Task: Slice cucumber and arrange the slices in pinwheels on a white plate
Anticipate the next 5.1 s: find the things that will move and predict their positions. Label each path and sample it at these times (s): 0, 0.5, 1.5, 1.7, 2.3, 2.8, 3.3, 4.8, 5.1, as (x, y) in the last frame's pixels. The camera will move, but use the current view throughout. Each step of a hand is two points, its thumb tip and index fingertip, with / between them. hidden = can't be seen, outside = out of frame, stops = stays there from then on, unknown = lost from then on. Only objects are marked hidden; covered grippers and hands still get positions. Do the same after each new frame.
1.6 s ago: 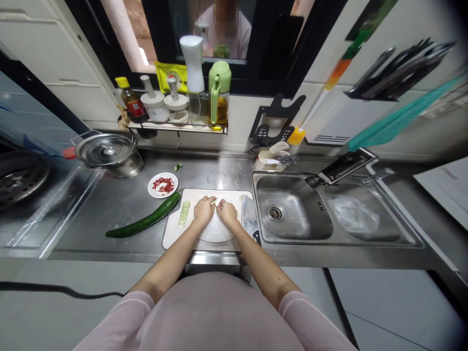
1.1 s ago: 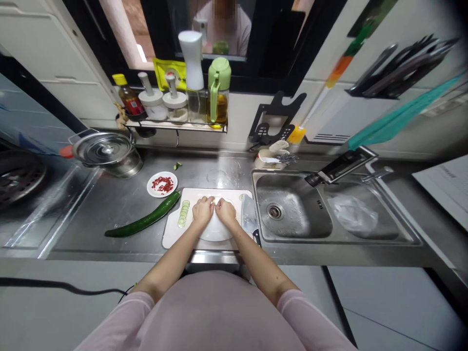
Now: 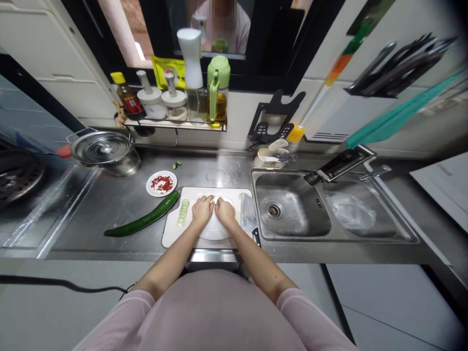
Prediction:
thin cucumber slice: hidden hidden (181, 222) (181, 222) (182, 221) (204, 217) (208, 215) (210, 213) (210, 212)
left hand: (213, 202)/(213, 197) (213, 202)/(213, 197) (177, 224)/(174, 220) (176, 224)/(172, 221) (181, 223)/(180, 222) (203, 218)/(199, 214) (205, 211)/(204, 208) (209, 213)/(202, 201) (209, 213)/(203, 199)
right hand: (218, 204)/(218, 203) (218, 205)/(217, 206) (231, 217)/(229, 216) (231, 219)/(229, 218) (227, 221)/(225, 221) (208, 215)/(206, 212) (213, 216)/(209, 214) (213, 215)/(213, 218) (212, 214)/(213, 216)

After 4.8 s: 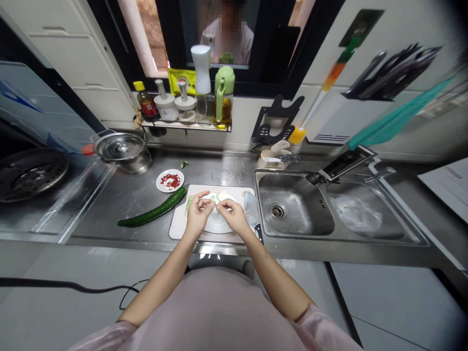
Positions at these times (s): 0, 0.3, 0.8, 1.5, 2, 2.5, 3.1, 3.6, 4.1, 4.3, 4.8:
left hand: (215, 203)/(209, 193) (215, 202)/(209, 191) (216, 204)/(213, 199) (215, 201)/(216, 198) (216, 200)/(217, 199) (216, 200)/(217, 199) (217, 198)/(216, 199) (198, 193)/(198, 192) (199, 216)/(198, 214) (188, 219)/(186, 216) (188, 214)/(184, 213)
right hand: (218, 205)/(218, 208) (218, 204)/(218, 207) (223, 201)/(221, 203) (223, 197)/(221, 198) (223, 195)/(221, 197) (223, 195)/(221, 197) (227, 194)/(225, 195) (239, 193)/(236, 193) (243, 201)/(239, 201) (245, 205)/(242, 206) (242, 211)/(239, 212)

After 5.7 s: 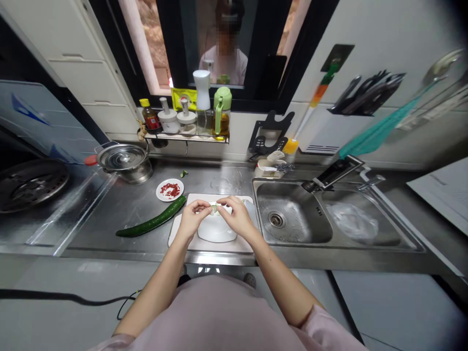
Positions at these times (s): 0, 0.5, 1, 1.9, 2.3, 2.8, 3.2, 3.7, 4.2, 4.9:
thin cucumber slice: (214, 208) (216, 209) (218, 209) (220, 211) (225, 215) (229, 222) stops
left hand: (213, 208)/(209, 206) (213, 205)/(214, 206) (218, 209)/(213, 201) (221, 211)/(214, 201) (226, 215)/(220, 206) (229, 223)/(227, 217) (227, 220)/(229, 214) (229, 219)/(230, 218) stops
right hand: (219, 206)/(217, 205) (220, 209)/(218, 211) (222, 212)/(217, 212) (222, 212)/(223, 218) (228, 217)/(227, 220) (233, 226)/(231, 228) (233, 221)/(232, 223) stops

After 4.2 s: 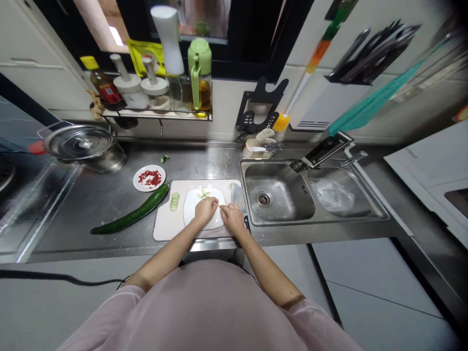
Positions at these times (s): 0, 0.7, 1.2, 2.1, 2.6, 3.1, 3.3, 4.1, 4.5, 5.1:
thin cucumber slice: hidden hidden hidden (173, 207) (173, 207) (173, 205) (175, 206) (199, 196) (197, 198) (201, 200)
left hand: (216, 204)/(218, 203) (216, 204)/(217, 204) (216, 204)/(217, 204) (201, 210)/(200, 207) (171, 208)/(166, 207) (173, 207)/(172, 208) (177, 204)/(174, 204) (197, 192)/(195, 189) (195, 189)/(201, 199) (202, 196)/(200, 197)
right hand: (222, 210)/(220, 208) (222, 210)/(220, 208) (221, 211)/(220, 208) (238, 204)/(235, 202) (231, 203)/(229, 202) (231, 205)/(230, 203) (228, 204)/(226, 203) (205, 192)/(205, 195) (204, 195)/(202, 197) (206, 198)/(206, 202)

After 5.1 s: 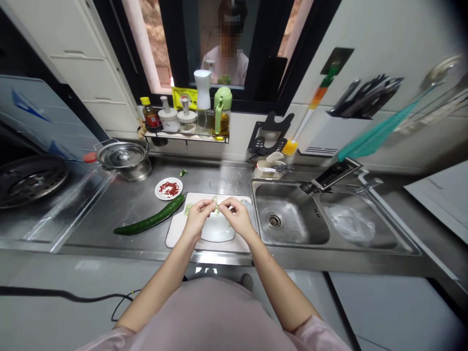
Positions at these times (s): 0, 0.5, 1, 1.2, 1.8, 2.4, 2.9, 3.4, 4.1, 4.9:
thin cucumber slice: (217, 205) (219, 205) (221, 207) (223, 208) (229, 217) stops
left hand: (218, 202)/(215, 205) (220, 204)/(217, 205) (221, 206)/(216, 201) (222, 208)/(216, 199) (226, 219)/(225, 216) stops
right hand: (220, 205)/(220, 210) (223, 206)/(222, 211) (223, 208)/(224, 213) (224, 209)/(226, 212) (231, 215)/(230, 217) (232, 216)/(230, 217) (232, 215)/(230, 217) (233, 215)/(231, 215) stops

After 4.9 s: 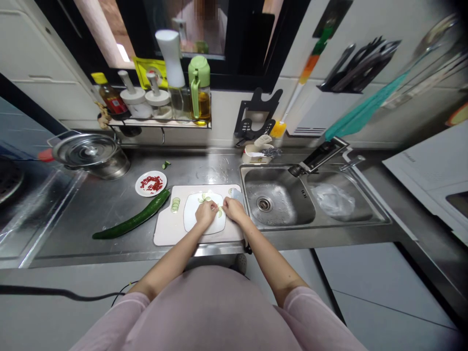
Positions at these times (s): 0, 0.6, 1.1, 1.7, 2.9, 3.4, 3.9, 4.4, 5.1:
thin cucumber slice: (174, 208) (174, 208) (174, 208) (174, 208) (176, 207) (200, 204) stops
left hand: (217, 209)/(216, 208) (217, 208)/(217, 208) (216, 206)/(218, 207) (214, 205)/(216, 205) (177, 208)/(175, 209) (199, 206)/(195, 204) (202, 208)/(197, 205) (198, 203)/(198, 200) (199, 206)/(193, 197)
right hand: (224, 206)/(224, 206) (234, 204)/(232, 205) (236, 207)/(235, 209) (235, 209)/(235, 209) (222, 214)/(221, 215) (205, 203)/(202, 203) (204, 205)/(203, 208) (204, 206)/(200, 206) (203, 209)/(202, 211)

